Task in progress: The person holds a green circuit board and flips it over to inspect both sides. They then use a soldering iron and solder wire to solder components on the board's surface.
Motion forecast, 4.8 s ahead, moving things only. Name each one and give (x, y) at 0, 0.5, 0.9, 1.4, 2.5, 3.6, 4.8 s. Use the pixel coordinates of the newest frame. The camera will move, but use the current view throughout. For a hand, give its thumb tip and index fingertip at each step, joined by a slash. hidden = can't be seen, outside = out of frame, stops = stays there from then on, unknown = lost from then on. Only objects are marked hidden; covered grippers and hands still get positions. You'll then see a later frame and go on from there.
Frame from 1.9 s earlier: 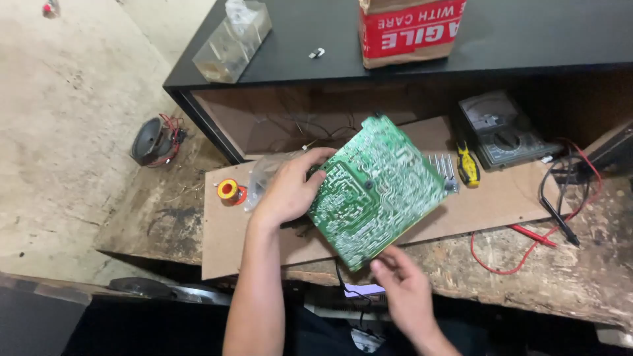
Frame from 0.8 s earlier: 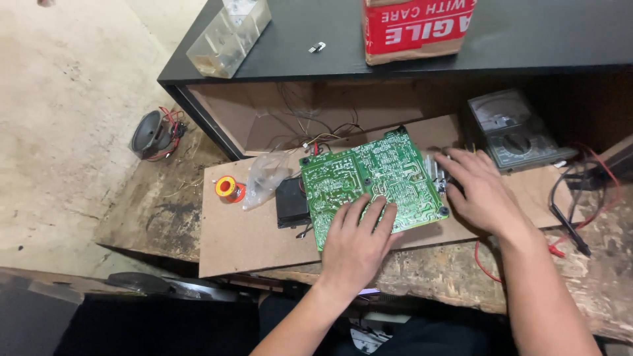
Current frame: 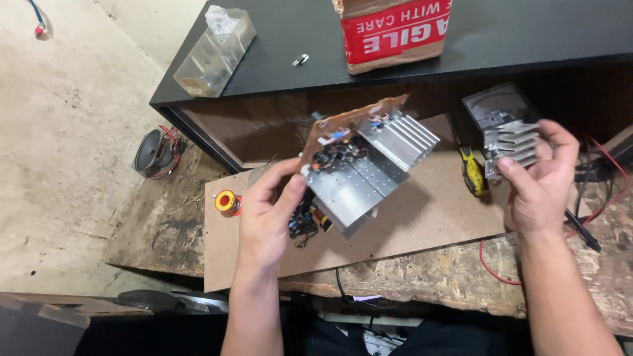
green circuit board: (348, 148) (270, 183) (275, 223) (394, 294) (378, 202) stops
finned metal heat sink: (510, 148) (485, 159) (385, 208) (413, 198) (431, 196) (387, 233) (389, 233)
left hand: (302, 178)/(310, 162) (250, 258)/(244, 230) (291, 300)/(261, 279) (335, 278)/(375, 252) (344, 243)/(346, 251) (345, 244)/(346, 258) (343, 242)/(354, 238)
right hand: (499, 161)/(545, 125) (484, 173)/(513, 128) (398, 208)/(375, 197) (418, 199)/(411, 174) (461, 213)/(460, 172) (410, 248)/(399, 225) (420, 252)/(404, 225)

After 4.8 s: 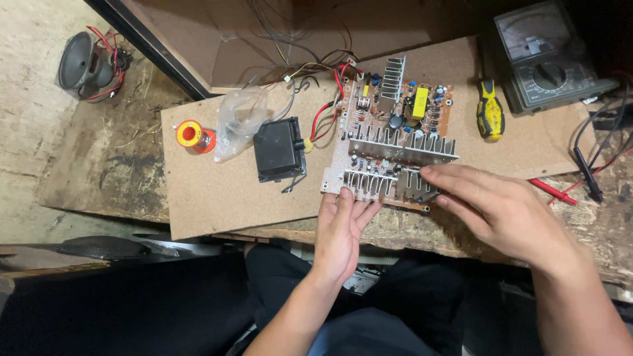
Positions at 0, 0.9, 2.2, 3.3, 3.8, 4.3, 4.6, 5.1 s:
green circuit board: (393, 141) (390, 140) (401, 139) (404, 127) (404, 124) (402, 120) (411, 111) (417, 118)
finned metal heat sink: (419, 184) (422, 174) (443, 158) (458, 128) (457, 124) (452, 118) (465, 98) (489, 71)
left hand: (345, 191)/(354, 185) (341, 175)/(353, 181) (346, 158)/(362, 155) (338, 135)/(366, 128) (340, 132)/(366, 123) (340, 135)/(342, 116) (375, 145)/(340, 95) (442, 36)/(373, 8)
right hand: (440, 205)/(426, 174) (425, 215)/(448, 168) (444, 208)/(485, 140) (462, 196)/(503, 103) (475, 187)/(499, 98) (504, 147)/(490, 88) (507, 130)/(495, 68) (575, 137)/(520, 117)

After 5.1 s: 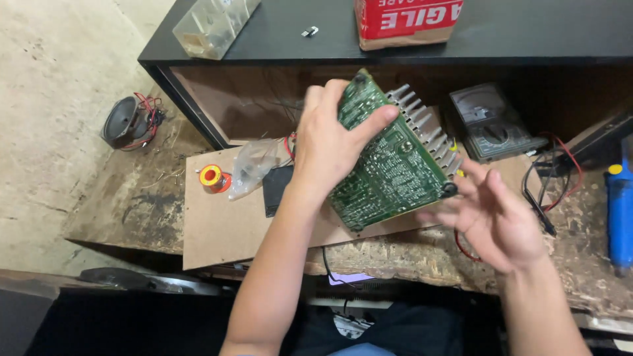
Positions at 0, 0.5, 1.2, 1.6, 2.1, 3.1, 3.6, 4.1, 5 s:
green circuit board: (388, 160) (380, 176) (384, 174) stops
orange and yellow solder spool: (214, 178) (214, 178) (214, 178) (214, 178) (214, 178) (214, 178) (184, 185) (430, 262) (376, 200)
orange-handled soldering iron: hidden hidden hidden hidden hidden hidden hidden (507, 266) (520, 196)
left hand: (391, 108)/(353, 90) (432, 135)/(398, 113) (435, 135)/(400, 118) (442, 144)/(423, 128) (441, 211)/(437, 159) (218, 191)/(192, 168) (204, 175)/(177, 171) (453, 271)/(432, 235) (397, 202)/(381, 184)
right hand: (491, 171)/(454, 158) (453, 214)/(437, 211) (427, 215)/(440, 226) (431, 214)/(444, 220) (432, 213)/(447, 227) unknown

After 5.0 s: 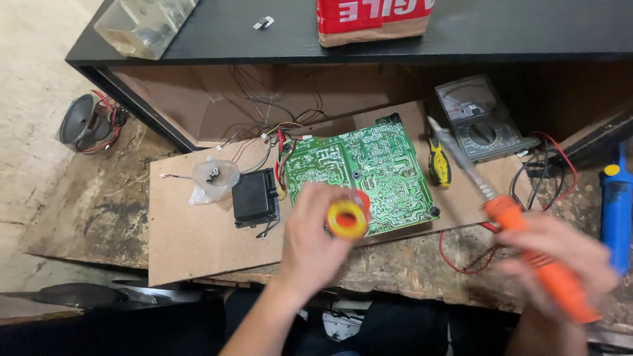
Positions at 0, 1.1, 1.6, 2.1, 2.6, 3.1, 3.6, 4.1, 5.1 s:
orange and yellow solder spool: (348, 216) (359, 181) (358, 180) (361, 180) (362, 181) (364, 179) (367, 179) (373, 177) (378, 175)
orange-handled soldering iron: (506, 216) (524, 185) (521, 187) (521, 190) (522, 193) (519, 193) (517, 199) (516, 200) (517, 187)
left hand: (370, 220)/(353, 200) (366, 187)/(359, 164) (365, 188)/(359, 165) (367, 187)/(360, 165) (369, 186)/(361, 167) (369, 187)/(362, 166) (370, 188)/(364, 163) (375, 185)/(369, 159) (379, 186)/(372, 159)
right hand: (503, 262)/(506, 236) (569, 179)/(557, 180) (558, 181)/(556, 180) (559, 185)/(555, 182) (560, 188)/(558, 185) (556, 191)/(555, 185) (550, 203)/(556, 194) (549, 204)/(556, 196) (539, 179)/(555, 175)

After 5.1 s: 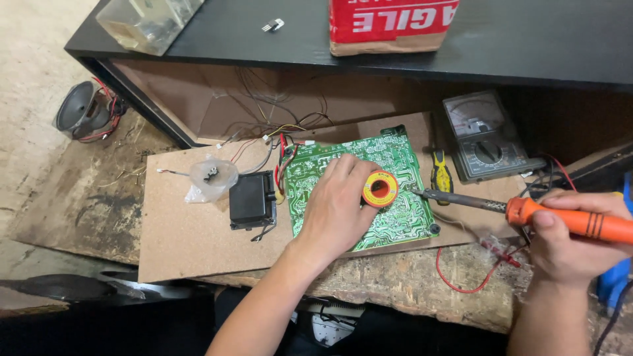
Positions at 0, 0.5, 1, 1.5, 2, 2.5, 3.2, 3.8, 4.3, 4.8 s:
orange-handled soldering iron: (520, 212) (519, 190) (518, 203) (518, 203) (518, 203) (525, 203) (518, 205) (514, 207) (518, 208) (525, 206)
right hand: (544, 206)/(560, 202) (535, 181)/(555, 175) (539, 192)/(558, 193) (538, 193)/(558, 194) (541, 189)/(559, 193) (551, 191)/(559, 196) (542, 190)/(552, 196) (539, 195)/(551, 200) (545, 196)/(556, 201) (554, 195)/(561, 200)

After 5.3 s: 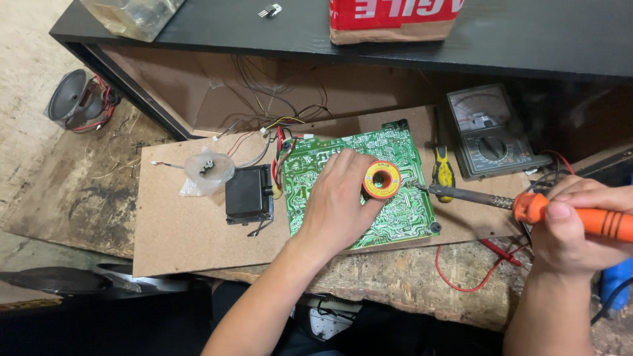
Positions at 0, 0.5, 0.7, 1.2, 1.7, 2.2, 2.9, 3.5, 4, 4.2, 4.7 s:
orange and yellow solder spool: (382, 180) (385, 179) (398, 175) (402, 177) (404, 178) (406, 176) (292, 181) (254, 188) (255, 188) (255, 190) (302, 268)
orange-handled soldering iron: (527, 208) (530, 207) (530, 202) (530, 200) (530, 198) (532, 189) (536, 184) (550, 186) (536, 192) (535, 192) (612, 202)
left hand: (385, 194)/(375, 168) (388, 194)/(378, 166) (395, 190)/(390, 162) (398, 191)/(393, 164) (399, 190)/(396, 162) (400, 188)/(398, 162) (316, 183)/(297, 168) (273, 183)/(251, 179) (275, 183)/(253, 179) (274, 184)/(253, 180) (321, 263)/(292, 247)
right hand: (554, 197)/(565, 201) (557, 195)/(570, 201) (559, 189)/(565, 196) (560, 183)/(573, 190) (560, 182)/(572, 188) (566, 171)/(576, 179) (569, 163)/(573, 174) (594, 172)/(590, 179) (571, 175)/(574, 182) (569, 175)/(574, 181) outside

